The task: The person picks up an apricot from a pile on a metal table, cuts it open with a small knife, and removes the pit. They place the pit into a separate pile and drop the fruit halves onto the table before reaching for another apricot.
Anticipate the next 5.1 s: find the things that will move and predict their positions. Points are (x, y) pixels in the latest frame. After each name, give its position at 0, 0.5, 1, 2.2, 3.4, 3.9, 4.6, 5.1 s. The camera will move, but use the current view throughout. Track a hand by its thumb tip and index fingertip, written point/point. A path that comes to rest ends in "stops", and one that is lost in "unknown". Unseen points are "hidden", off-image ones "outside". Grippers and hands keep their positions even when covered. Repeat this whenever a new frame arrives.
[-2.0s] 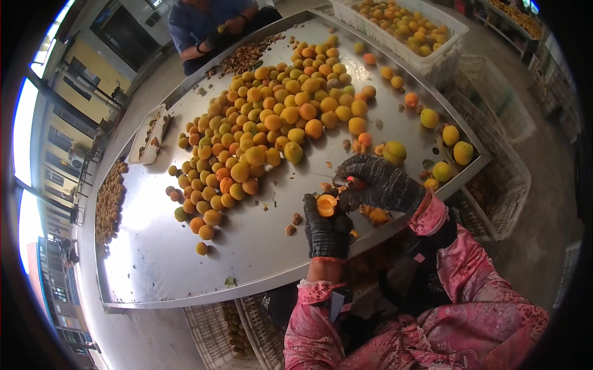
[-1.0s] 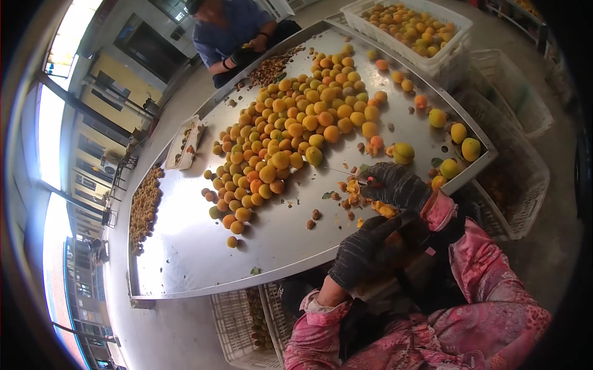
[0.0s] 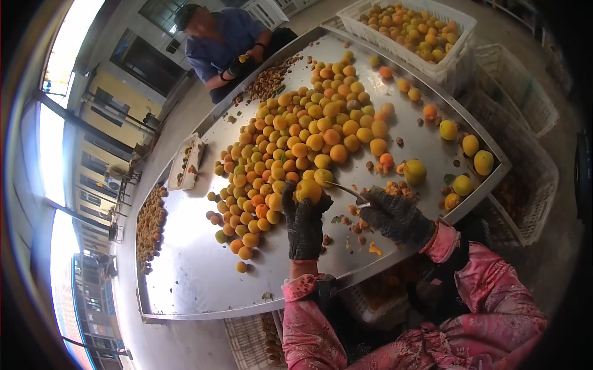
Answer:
small curved knife: (357, 195) (344, 206) (348, 205) (337, 214) (335, 221) (332, 216) (337, 222) (341, 223)
large yellow apricot: (309, 191) (322, 212) (330, 213) (325, 227) (315, 222) (320, 222) stops
left hand: (308, 198)/(295, 184) (330, 217)/(321, 199) (323, 222)/(322, 200) (331, 237)/(328, 213) (306, 219)/(320, 212) (313, 220)/(320, 212) (310, 218)/(324, 212) (316, 221)/(321, 209)
right hand: (369, 218)/(364, 202) (364, 230)/(350, 222) (364, 233)/(349, 218) (364, 247)/(348, 238) (345, 249)/(333, 237) (349, 249)/(334, 236) (349, 247)/(337, 232) (358, 243)/(341, 233)

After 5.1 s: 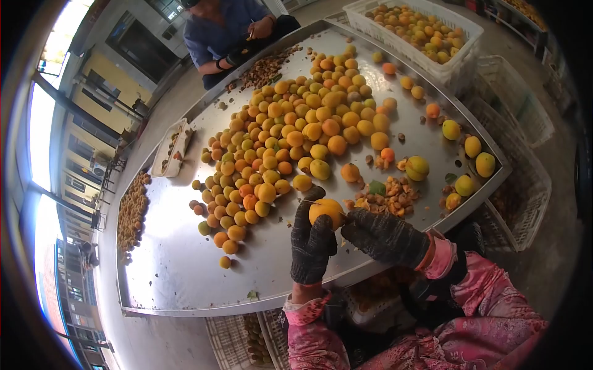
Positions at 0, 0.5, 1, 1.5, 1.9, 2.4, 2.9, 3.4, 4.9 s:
small curved knife: (343, 216) (337, 215) (337, 220) (312, 209) (314, 207) (337, 218) (338, 212) stops
left hand: (318, 213)/(322, 201) (317, 215)/(322, 208) (309, 215)/(320, 218) (310, 225)/(318, 208) (320, 224)/(327, 204) (337, 217)/(333, 208) (321, 208)/(331, 206) (327, 213)/(335, 214) (320, 210)/(336, 215)
right hand: (360, 240)/(343, 228) (355, 243)/(336, 229) (347, 243)/(336, 233) (351, 250)/(334, 235) (355, 240)/(340, 228) (359, 245)/(338, 234) (356, 240)/(342, 229) (360, 249)/(341, 236) (350, 237)/(341, 235)

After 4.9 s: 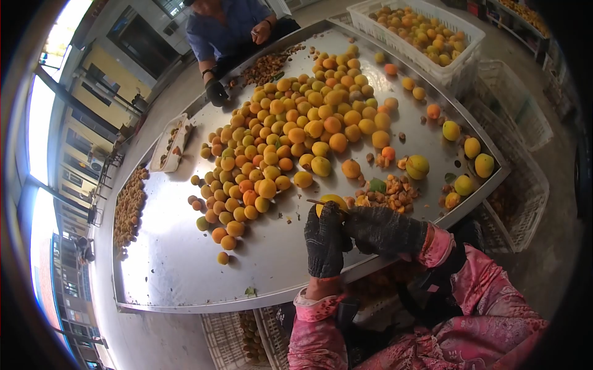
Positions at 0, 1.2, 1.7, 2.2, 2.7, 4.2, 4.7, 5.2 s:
small curved knife: (337, 208) (336, 205) (338, 209) (345, 210) (352, 197) (390, 216) (425, 170) (420, 142)
large yellow apricot: (332, 207) (332, 207) (331, 208) (300, 210) (349, 222) (336, 211) (347, 216) (359, 218)
left hand: (322, 205)/(338, 210) (331, 207)/(333, 202) (320, 206)/(334, 209) (291, 205)/(314, 208) (349, 232)/(350, 219) (312, 204)/(340, 194) (319, 203)/(349, 198) (359, 214)/(357, 202)
right hand: (352, 232)/(342, 230) (352, 235)/(343, 234) (350, 234)/(341, 222) (353, 235)/(348, 228) (358, 240)/(344, 205) (386, 255)/(377, 235) (396, 208)/(389, 195) (387, 155)/(380, 146)

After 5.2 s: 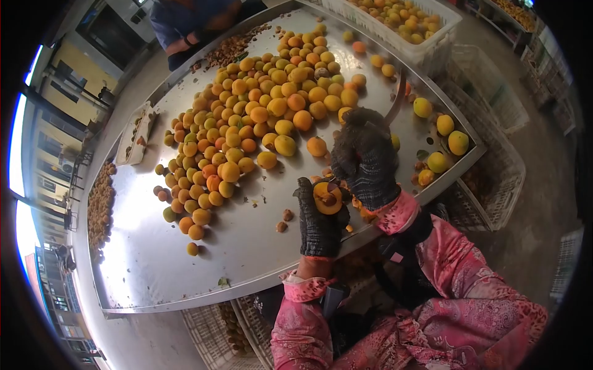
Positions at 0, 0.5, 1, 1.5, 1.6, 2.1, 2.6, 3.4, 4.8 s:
small curved knife: (391, 115) (367, 111) (351, 134) (394, 120) (389, 120) (360, 118) (389, 105) (349, 136) (307, 180)
large yellow apricot: (327, 198) (335, 196) (342, 209) (329, 193) (330, 194) (341, 203) (319, 191) hidden hidden
orange apricot: (317, 147) (317, 147) (317, 147) (317, 147) (317, 147) (317, 147) (317, 147) (317, 147) (293, 180)
left hand: (327, 193)/(325, 181) (340, 197)/(325, 184) (351, 206)/(341, 192) (343, 193)/(325, 179) (342, 195)/(318, 179) (351, 207)/(339, 185) (299, 182)/(322, 178) (378, 229)/(376, 208) (294, 191)/(285, 167)
right hand: (355, 129)/(347, 119) (339, 137)/(332, 130) (321, 167)/(318, 153) (359, 131)/(360, 139) (360, 126)/(363, 136) (333, 154)/(327, 138) (353, 131)/(341, 123) (354, 159)/(354, 137) (329, 208)/(317, 193)

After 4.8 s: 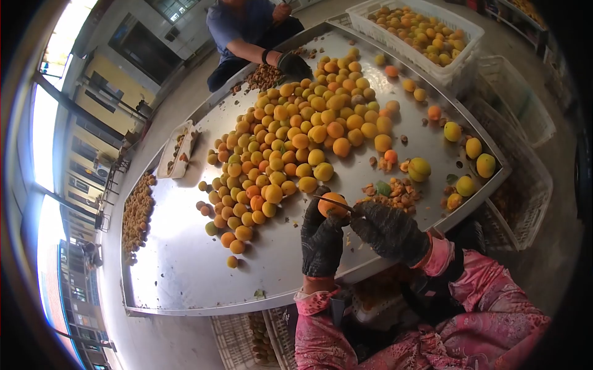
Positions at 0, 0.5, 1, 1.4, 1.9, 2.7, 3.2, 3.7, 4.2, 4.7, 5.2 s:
small curved knife: (345, 206) (345, 213) (342, 210) (345, 202) (338, 210) (335, 208) (337, 210) (337, 216) (334, 214) (337, 215) (351, 200)
orange apricot: (333, 206) (334, 213) (334, 213) (337, 205) (323, 207) (328, 208) (331, 212) (326, 214) (330, 211) (325, 213) (344, 224)
left hand: (333, 216)/(325, 193) (332, 222)/(329, 200) (337, 222)/(331, 203) (331, 210)/(333, 199) (317, 212)/(329, 203) (324, 212)/(335, 211) (333, 210)/(339, 211) (323, 212)/(330, 212) (325, 211)/(338, 212) (323, 212)/(330, 212) (352, 232)/(348, 219)
right hand: (363, 231)/(352, 218) (361, 233)/(354, 219) (362, 237)/(349, 222) (362, 233)/(349, 215) (354, 237)/(342, 223) (354, 234)/(343, 222) (354, 238)/(343, 223) (354, 242)/(342, 227) (354, 241)/(343, 223) (355, 245)/(344, 232) (354, 241)/(343, 206)

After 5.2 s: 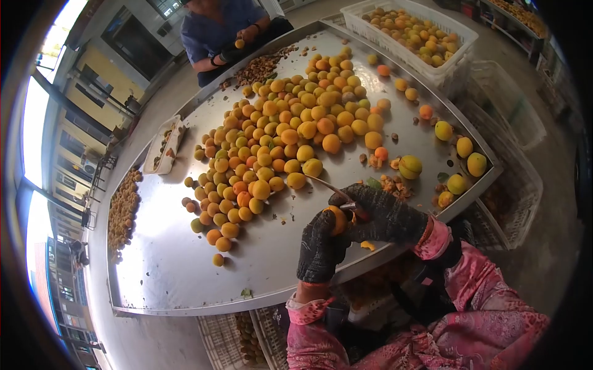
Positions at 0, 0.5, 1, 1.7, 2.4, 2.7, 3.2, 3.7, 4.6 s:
small curved knife: (343, 194) (346, 196) (349, 203) (355, 239) (421, 144) (419, 147) (420, 142) (384, 164) (334, 199)
orange apricot: (335, 220) (343, 220) (347, 222) (316, 209) (352, 214) (351, 214) (355, 212) (351, 212) (343, 211)
left hand: (343, 228)/(338, 216) (345, 221)/(338, 210) (328, 212)/(341, 206) (298, 208)/(319, 198) (360, 212)/(356, 203) (347, 208)/(357, 203) (339, 207)/(355, 200) (376, 220)/(371, 207) (328, 205)/(344, 201)
right hand: (346, 237)/(334, 201) (346, 234)/(341, 209) (346, 235)/(346, 208) (364, 268)/(355, 254) (394, 145)/(387, 137) (388, 153)/(384, 143) (391, 151)/(387, 155) (363, 178)/(357, 168) (346, 222)/(341, 198)

